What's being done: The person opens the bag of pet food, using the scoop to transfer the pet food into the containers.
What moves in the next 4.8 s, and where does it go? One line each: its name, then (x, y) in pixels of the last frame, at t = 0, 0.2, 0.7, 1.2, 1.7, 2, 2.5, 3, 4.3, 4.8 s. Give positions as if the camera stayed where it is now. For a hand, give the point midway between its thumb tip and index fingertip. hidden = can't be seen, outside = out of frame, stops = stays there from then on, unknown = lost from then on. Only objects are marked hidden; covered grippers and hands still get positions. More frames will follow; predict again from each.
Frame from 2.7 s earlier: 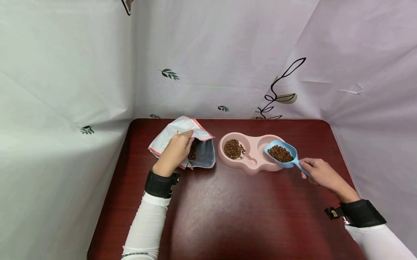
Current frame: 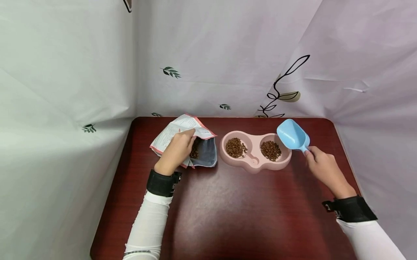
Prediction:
light blue plastic scoop: (296, 138) (299, 137) (306, 140) (304, 145) (302, 149) stops
red and white pet food bag: (186, 141) (186, 141) (186, 141) (186, 141) (186, 141) (186, 141) (186, 142) (186, 142) (186, 143) (195, 151)
left hand: (196, 134) (196, 133) (196, 134) (197, 136) (196, 137) (197, 135) (196, 138) (196, 137) (197, 140) (203, 146)
right hand: (310, 152) (313, 151) (314, 155) (310, 161) (306, 161) (304, 161) (304, 161) (304, 161) (245, 155) (229, 161)

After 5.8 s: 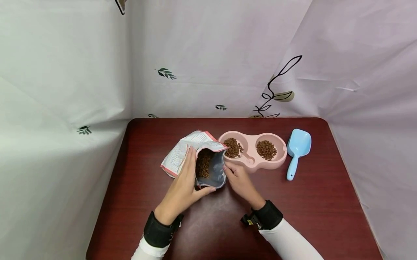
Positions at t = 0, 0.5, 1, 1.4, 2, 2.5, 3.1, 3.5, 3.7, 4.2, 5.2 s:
red and white pet food bag: (195, 158) (193, 158) (192, 155) (193, 167) (199, 174) (214, 174) (221, 172) stops
left hand: (204, 170) (186, 164) (181, 161) (179, 170) (174, 164) (190, 153) (198, 155) (203, 155) (205, 156) (205, 154) (210, 155)
right hand: (221, 167) (215, 167) (222, 148) (218, 150) (231, 160) (251, 160) (259, 155) (259, 155) (258, 154) (254, 151) (251, 150)

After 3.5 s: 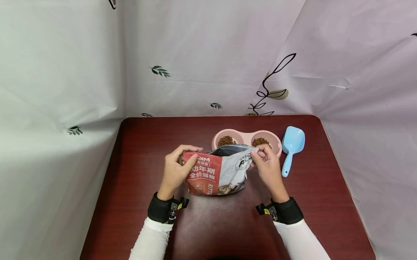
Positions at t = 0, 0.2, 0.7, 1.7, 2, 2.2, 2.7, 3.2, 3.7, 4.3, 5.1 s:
left hand: (199, 154) (202, 155) (202, 153) (206, 154) (206, 152) (207, 152) (212, 153) (214, 154) (214, 153) (222, 154) (224, 154)
right hand: (255, 152) (255, 152) (250, 149) (247, 148) (245, 149) (245, 149) (246, 150) (245, 152) (243, 155) (243, 156) (236, 156)

